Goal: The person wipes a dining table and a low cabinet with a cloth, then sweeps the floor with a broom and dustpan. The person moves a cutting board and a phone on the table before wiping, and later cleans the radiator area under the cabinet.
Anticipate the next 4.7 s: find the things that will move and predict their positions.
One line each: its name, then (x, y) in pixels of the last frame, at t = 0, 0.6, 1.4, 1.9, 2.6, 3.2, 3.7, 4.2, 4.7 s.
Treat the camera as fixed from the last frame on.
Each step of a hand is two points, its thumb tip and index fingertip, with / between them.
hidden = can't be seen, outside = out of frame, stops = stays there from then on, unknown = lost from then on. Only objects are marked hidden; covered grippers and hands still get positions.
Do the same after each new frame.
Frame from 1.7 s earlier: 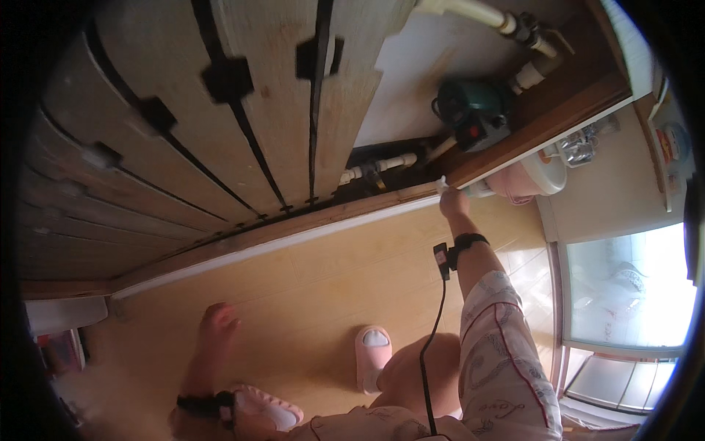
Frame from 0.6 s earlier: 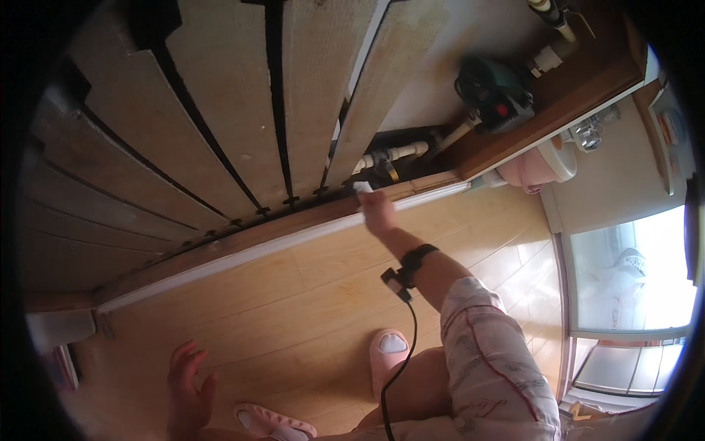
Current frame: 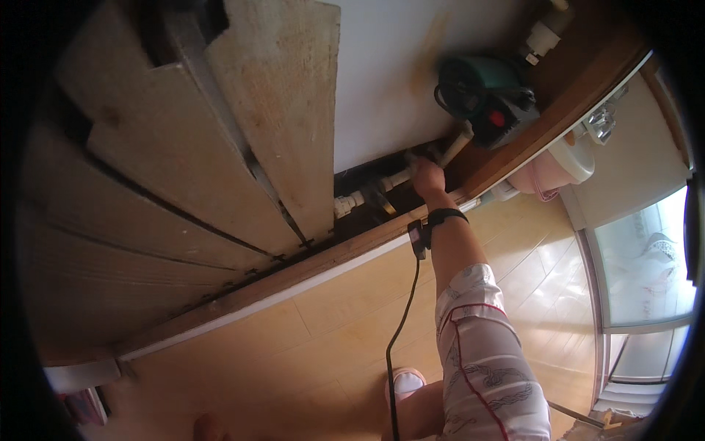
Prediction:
crumpled dusty tissue: (413, 161) (394, 173) (363, 180) (351, 189) (331, 205) (348, 191) (374, 177) (388, 184) (403, 192)
left hand: (226, 432)/(216, 416) (233, 433)/(220, 413) (239, 434)/(229, 417) (241, 418)/(231, 401) (328, 192)/(342, 166) (318, 188)/(321, 166) (314, 189)/(319, 173) (310, 190)/(315, 174) (314, 194)/(314, 176)
right hand: (417, 171)/(414, 163) (397, 176)/(394, 171) (364, 185)/(367, 185) (341, 203)/(332, 197) (342, 219)/(336, 213) (352, 207)/(353, 206) (384, 185)/(380, 180) (419, 172)/(419, 171) (412, 198)/(408, 197)

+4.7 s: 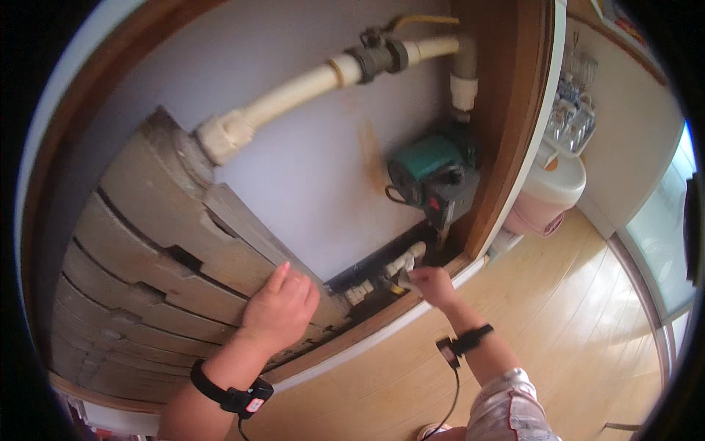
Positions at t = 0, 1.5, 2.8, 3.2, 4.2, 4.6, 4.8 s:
crumpled dusty tissue: (405, 273) (445, 72) (471, 38) (476, 30) (484, 60) (487, 75) (439, 115)
left hand: (306, 301)/(305, 288) (320, 296)/(315, 292) stops
right hand: (414, 277)/(411, 276) (467, 98)/(452, 64) (481, 47)/(470, 31) (487, 41)/(467, 20) (467, 43)/(462, 41) (504, 90)/(491, 72) (456, 122)/(437, 104)

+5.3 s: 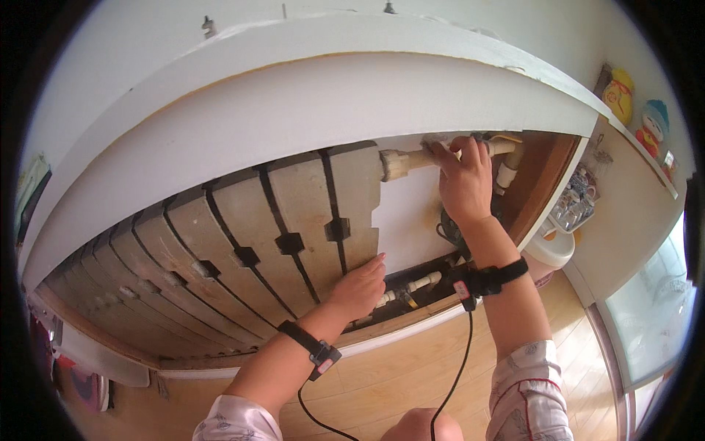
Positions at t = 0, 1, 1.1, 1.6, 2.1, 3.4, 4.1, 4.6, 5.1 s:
crumpled dusty tissue: (438, 147) hidden hidden hidden hidden hidden hidden hidden (272, 168)
left hand: (379, 289)/(373, 283) (309, 406)/(304, 389) (303, 404)/(297, 388) (294, 405)/(288, 389) (295, 407)/(289, 392) (297, 413)/(292, 399) (301, 413)/(297, 399) (304, 415)/(301, 399) (298, 414)/(294, 398)
right hand: (451, 161)/(437, 144) (390, 143)/(381, 124) (379, 154)/(370, 140) (396, 143)/(399, 135) (389, 158)/(388, 139) (393, 154)/(389, 139) (327, 203)/(307, 160) (299, 166)/(306, 151) (253, 219)/(244, 174)

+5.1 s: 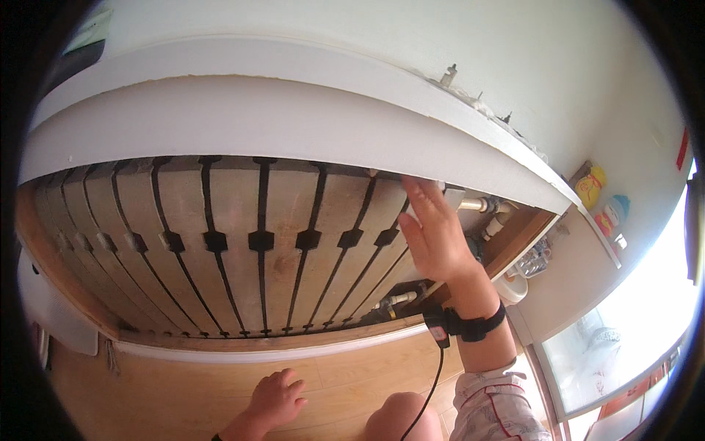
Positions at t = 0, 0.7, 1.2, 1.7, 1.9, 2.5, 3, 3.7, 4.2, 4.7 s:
left hand: (304, 403)/(301, 386) (327, 304)/(340, 265) (316, 314)/(319, 285) (308, 356)/(300, 333) (303, 359)/(296, 337) (288, 366)/(280, 346) (292, 370)/(284, 347) (287, 369)/(279, 346) (289, 369)/(281, 345) (280, 376)/(270, 349)
right hand: (402, 211)/(404, 177) (382, 187)/(394, 168) (356, 178)/(368, 169) (352, 162)/(355, 145) (368, 213)/(373, 176) (305, 174)/(318, 155) (231, 156)/(255, 148) (161, 167)/(197, 159) (148, 180)/(181, 166) (108, 187)/(142, 175)

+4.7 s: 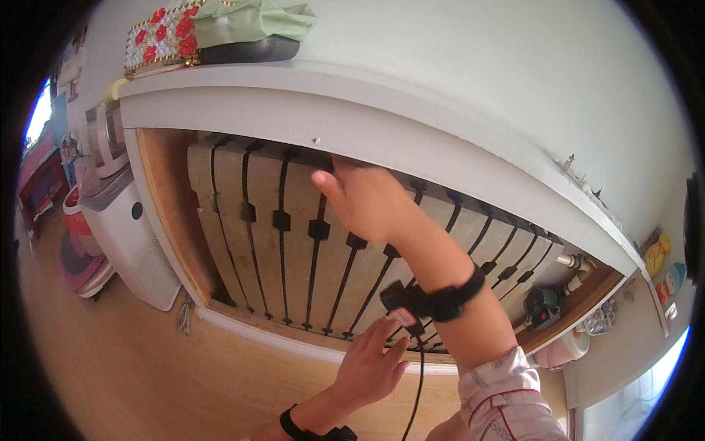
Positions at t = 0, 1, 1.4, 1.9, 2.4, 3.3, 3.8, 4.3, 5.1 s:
crumpled dusty tissue: hidden (257, 146) (229, 140) (221, 137) (253, 153) (335, 171) (351, 174) (510, 230) hidden
left hand: (403, 365)/(405, 341) (395, 381)/(398, 358) (385, 381)/(385, 362) (280, 317)/(265, 295) (285, 318)/(271, 294) (298, 323)/(286, 299) (296, 326)/(286, 301) (302, 331)/(292, 308) (315, 340)/(308, 316)
right hand: (318, 175)/(337, 176) (223, 160)/(253, 168) (199, 155)/(229, 148) (189, 164)/(211, 146) (258, 200)/(270, 158) (355, 174)/(351, 158) (371, 187)/(369, 177) (512, 241)/(515, 228) (479, 200)/(476, 191)

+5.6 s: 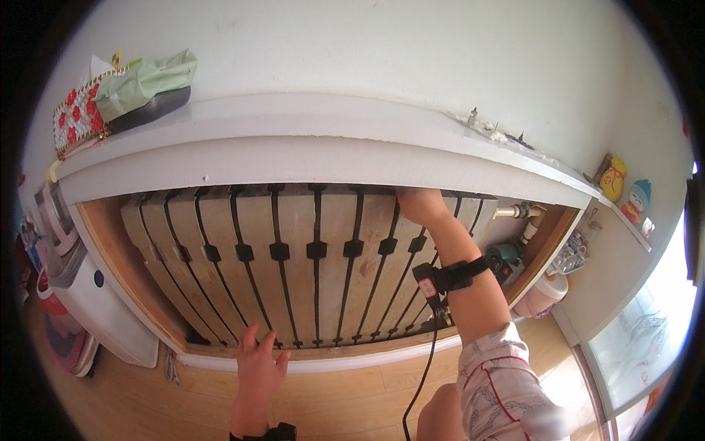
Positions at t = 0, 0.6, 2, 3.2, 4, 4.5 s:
crumpled dusty tissue: hidden (439, 202) (306, 332) hidden hidden hidden
left hand: (286, 356)/(271, 334) (288, 357)/(274, 336) (284, 379)/(267, 362) unknown
right hand: (398, 187)/(397, 177) (445, 213)/(445, 200) (319, 329)/(314, 320) unknown

